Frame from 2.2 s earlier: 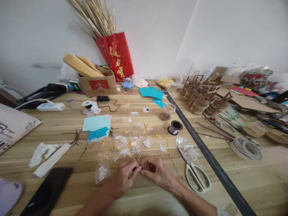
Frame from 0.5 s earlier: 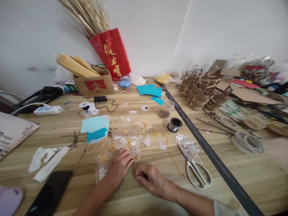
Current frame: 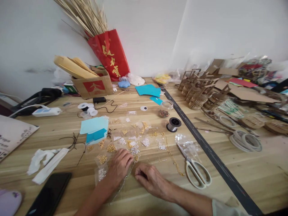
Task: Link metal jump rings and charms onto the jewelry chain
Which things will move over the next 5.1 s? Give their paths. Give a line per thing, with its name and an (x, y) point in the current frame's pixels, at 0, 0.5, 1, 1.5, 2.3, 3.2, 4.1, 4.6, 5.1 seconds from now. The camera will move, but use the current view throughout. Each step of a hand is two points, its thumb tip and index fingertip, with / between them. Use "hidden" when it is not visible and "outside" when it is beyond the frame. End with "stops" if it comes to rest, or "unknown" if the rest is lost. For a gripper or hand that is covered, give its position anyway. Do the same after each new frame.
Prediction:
thin metal jewelry chain: (122, 184) (123, 182) (121, 188) (121, 189) (119, 191) (123, 184) stops
left hand: (132, 156)/(132, 162) (134, 159)/(133, 162) (135, 161)/(136, 165) (135, 162)/(136, 166) (135, 162)/(135, 166) (137, 165)/(136, 164) stops
right hand: (138, 177)/(139, 180) (139, 169)/(139, 173) (139, 167)/(140, 171) (139, 167)/(139, 171) (140, 166)/(140, 170) (140, 165)/(141, 170) stops

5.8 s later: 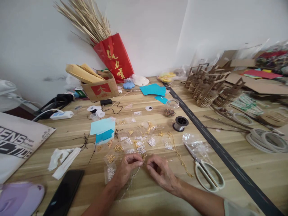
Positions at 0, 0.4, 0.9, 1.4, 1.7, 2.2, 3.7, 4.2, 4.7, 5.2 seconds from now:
thin metal jewelry chain: (131, 181) (131, 182) hidden hidden hidden hidden hidden (126, 191) hidden hidden

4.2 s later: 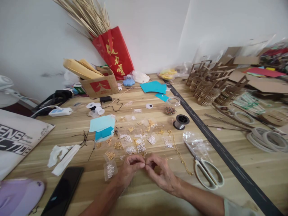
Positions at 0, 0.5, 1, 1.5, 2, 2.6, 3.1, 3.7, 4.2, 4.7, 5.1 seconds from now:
thin metal jewelry chain: (126, 188) hidden hidden hidden hidden hidden hidden (134, 173) (134, 173) hidden hidden
left hand: (145, 165)/(144, 166) (145, 166)/(144, 166) (144, 164)/(143, 164) (143, 163)/(142, 163) (143, 163)/(141, 163) (143, 162)/(140, 160) (143, 162)/(141, 161) (144, 162)/(142, 161) (144, 161)/(143, 160) stops

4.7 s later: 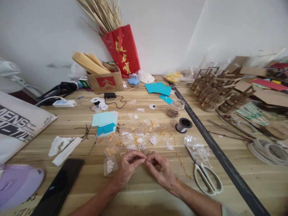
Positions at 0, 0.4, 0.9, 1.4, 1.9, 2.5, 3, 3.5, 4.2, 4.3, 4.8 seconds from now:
thin metal jewelry chain: hidden hidden hidden hidden hidden (133, 170) (133, 170) (133, 171) (127, 184) (127, 184) (129, 179)
right hand: (147, 162)/(147, 166) (148, 162)/(147, 166) (147, 161)/(147, 166) (146, 163)/(149, 168) (146, 163)/(148, 168) (147, 163)/(149, 168) (147, 163)/(148, 168) (148, 164)/(149, 169) (150, 157)/(153, 161) (151, 156)/(153, 160) (146, 160)/(151, 163)

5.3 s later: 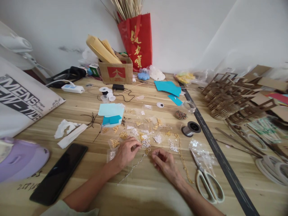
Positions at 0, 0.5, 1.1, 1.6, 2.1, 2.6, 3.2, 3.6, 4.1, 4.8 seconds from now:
left hand: (139, 146)/(142, 148) (142, 148)/(143, 153) (143, 150)/(144, 154) stops
right hand: (152, 154)/(153, 159) (152, 154)/(151, 158) (150, 152)/(149, 157) (150, 151)/(148, 157) (151, 152)/(148, 156) (151, 153)/(148, 157) stops

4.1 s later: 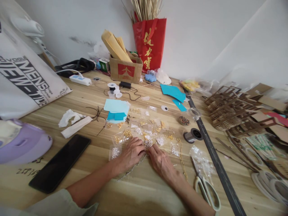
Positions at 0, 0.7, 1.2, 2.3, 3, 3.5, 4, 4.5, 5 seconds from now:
left hand: (147, 150)/(145, 154) (147, 151)/(145, 155) (147, 150)/(144, 154) (146, 151)/(147, 153) (152, 156)/(146, 153) (153, 156)/(146, 153) (154, 157)/(147, 155) (151, 156)/(147, 154) (147, 149)/(147, 150)
right hand: (151, 153)/(148, 156) (150, 153)/(147, 156) (149, 152)/(148, 156) (149, 152)/(149, 153) (149, 157)/(149, 158) (151, 165)/(152, 161) (148, 158)/(149, 160) (150, 158)/(149, 160) (154, 154)/(154, 157)

